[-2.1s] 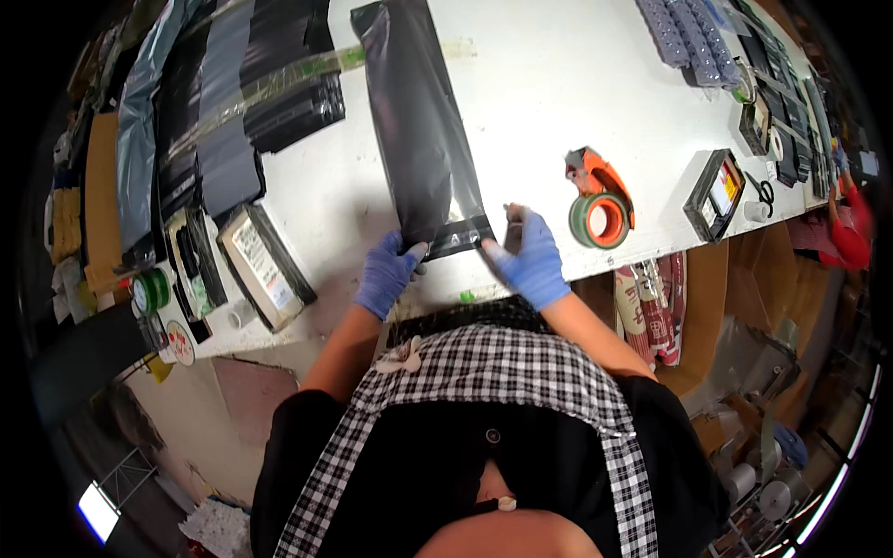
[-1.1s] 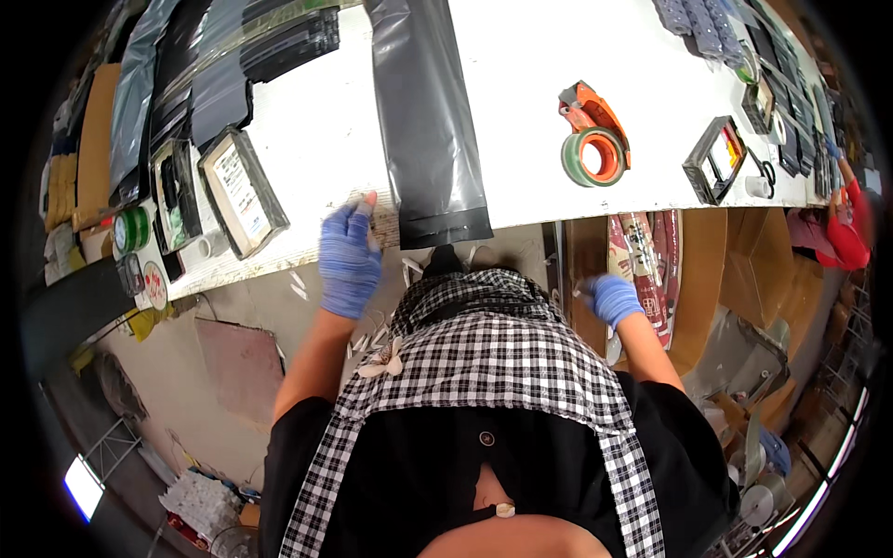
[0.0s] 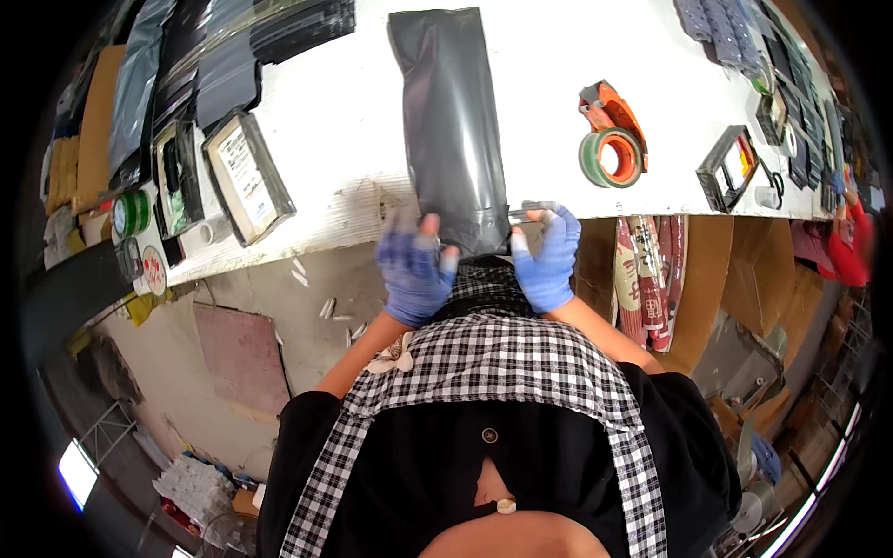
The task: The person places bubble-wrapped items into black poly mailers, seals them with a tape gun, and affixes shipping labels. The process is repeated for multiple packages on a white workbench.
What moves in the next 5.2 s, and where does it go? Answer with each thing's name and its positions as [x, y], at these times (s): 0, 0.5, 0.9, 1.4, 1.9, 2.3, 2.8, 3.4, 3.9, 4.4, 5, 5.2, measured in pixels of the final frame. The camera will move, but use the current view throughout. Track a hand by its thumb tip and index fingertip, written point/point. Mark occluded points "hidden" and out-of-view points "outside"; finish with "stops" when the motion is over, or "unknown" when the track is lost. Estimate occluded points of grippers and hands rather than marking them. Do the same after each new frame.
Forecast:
filled dark poly mailer: [453, 133] [447, 117] [447, 117] [447, 117] [447, 117] [447, 117] [447, 117] [447, 117] [447, 117] [444, 126] [435, 147] [433, 152]
white shipping label: [246, 174] [246, 174] [245, 163] [440, 170] [488, 173] [496, 175] [460, 199] [496, 216] [465, 83] [458, 94] [453, 117] [456, 123]
orange tape gun: [613, 137] [613, 137] [613, 137] [613, 137] [613, 137] [613, 137] [613, 137] [613, 137] [613, 137] [613, 137] [580, 194] [515, 258]
left hand: [456, 248]/[428, 211] [268, 195]/[257, 175] [261, 186]/[255, 195] [421, 241]/[416, 208] [437, 242]/[438, 240] [444, 243]/[448, 240] [444, 245]/[441, 244] [401, 268]/[401, 265] [372, 283]/[364, 271] [441, 256]/[446, 248] [417, 238]/[431, 233] [438, 233]/[474, 253]
right hand: [511, 238]/[526, 214] [503, 239]/[527, 184] [509, 217]/[525, 169] [442, 194]/[439, 178] [487, 195]/[485, 170] [496, 195]/[491, 172] [473, 215]/[518, 150] [534, 189]/[524, 188] [449, 144]/[467, 132] [445, 208]/[449, 142] [589, 206]/[607, 167] [530, 279]/[541, 235]

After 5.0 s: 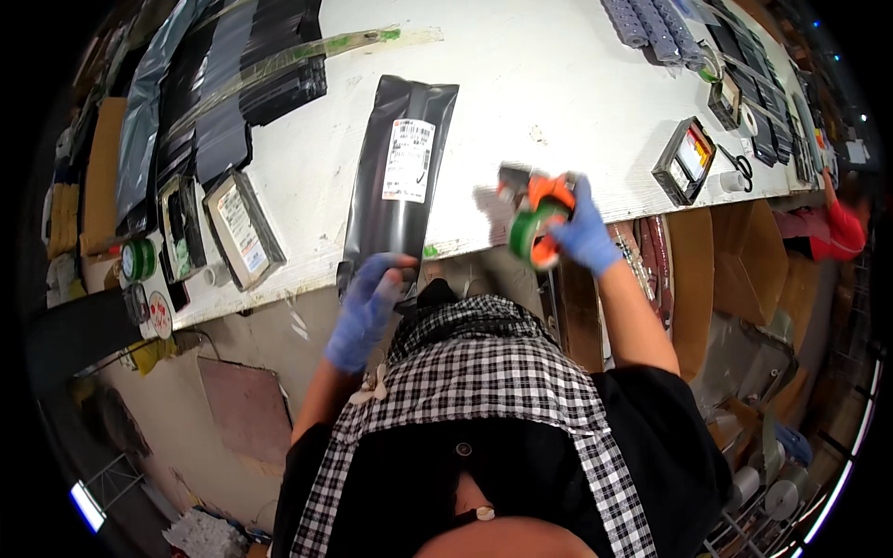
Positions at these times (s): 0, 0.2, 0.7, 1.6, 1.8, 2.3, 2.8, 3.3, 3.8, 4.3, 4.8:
filled dark poly mailer: [396, 188] [396, 193] [396, 193] [411, 200] [402, 196] [405, 185] [394, 186] [377, 158] hidden hidden hidden
white shipping label: [409, 160] [409, 165] [409, 165] [409, 165] [409, 165] [409, 165] [409, 165] [361, 130] hidden hidden hidden
orange tape gun: [539, 213] [482, 279] [467, 304] [453, 286] [435, 286] [472, 304] [507, 300] [583, 152] stops
long bubble-wrapped item: [624, 18] [624, 18] [624, 18] [624, 18] [624, 18] [624, 18] [624, 18] [624, 18] [624, 18] [617, 6] [578, 6]
flat grey poly mailer: [220, 91] [220, 91] [220, 91] [220, 91] [220, 91] [220, 91] [220, 91] [220, 91] [220, 91] [220, 91] [218, 64]
left hand: [387, 268]/[402, 264] [405, 261]/[442, 277] [385, 287]/[388, 293] [374, 297]/[404, 278] [396, 322]/[366, 286] [373, 288]/[356, 275] [349, 280]/[329, 274] [402, 253]/[393, 229] [426, 166]/[426, 123] [399, 193]/[400, 173] [232, 173]/[226, 146]
right hand: [547, 223]/[558, 184] [499, 297]/[500, 254] [491, 316]/[490, 280] [462, 310]/[463, 269] [448, 310]/[448, 263] [489, 331]/[468, 300] [516, 300]/[504, 274] [469, 242]/[483, 193] outside [657, 48]/[676, 49] [598, 60]/[593, 55]

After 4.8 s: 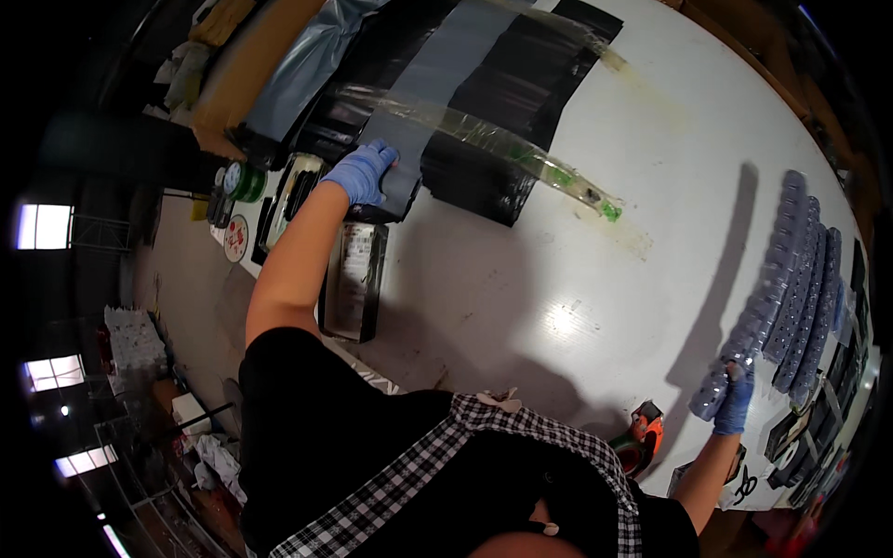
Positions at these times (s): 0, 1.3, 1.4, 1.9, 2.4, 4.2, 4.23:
long bubble-wrapped item: [765, 296] [480, 263] [485, 266] [488, 270] [520, 269] [594, 238] [594, 238]
flat grey poly mailer: [433, 84] [424, 96] [420, 96] [417, 102] [410, 105] [351, 116] [339, 113]
left hand: [379, 198]/[391, 162] [368, 207]/[375, 192] [369, 211]/[377, 194] [369, 180]/[370, 176] [340, 193]/[355, 172] [288, 277]/[276, 244] [294, 267]/[283, 234]
right hand: [729, 365]/[733, 347] [551, 369]/[550, 306] [548, 376]/[550, 312] [547, 390]/[555, 328] [579, 395]/[591, 341] [382, 177]/[379, 155] [378, 171]/[373, 149]

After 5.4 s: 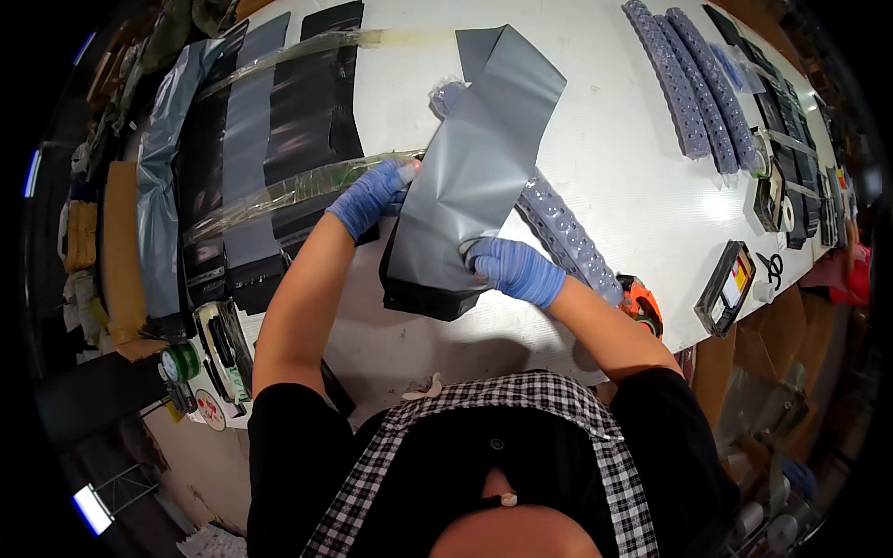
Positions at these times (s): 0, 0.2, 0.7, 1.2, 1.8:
long bubble-wrapped item: [544, 212] [544, 212] [582, 242] [565, 359] [545, 395]
flat grey poly mailer: [474, 167] [469, 179] [457, 213] [476, 218] [477, 224]
left hand: [422, 165]/[430, 178] [425, 189]/[423, 185] [420, 219]/[412, 220] [471, 330]/[473, 315] [482, 304]/[474, 299]
right hand: [478, 273]/[474, 268] [474, 289]/[462, 282] [580, 289]/[588, 247] [579, 465]/[594, 412] [579, 464]/[596, 425]

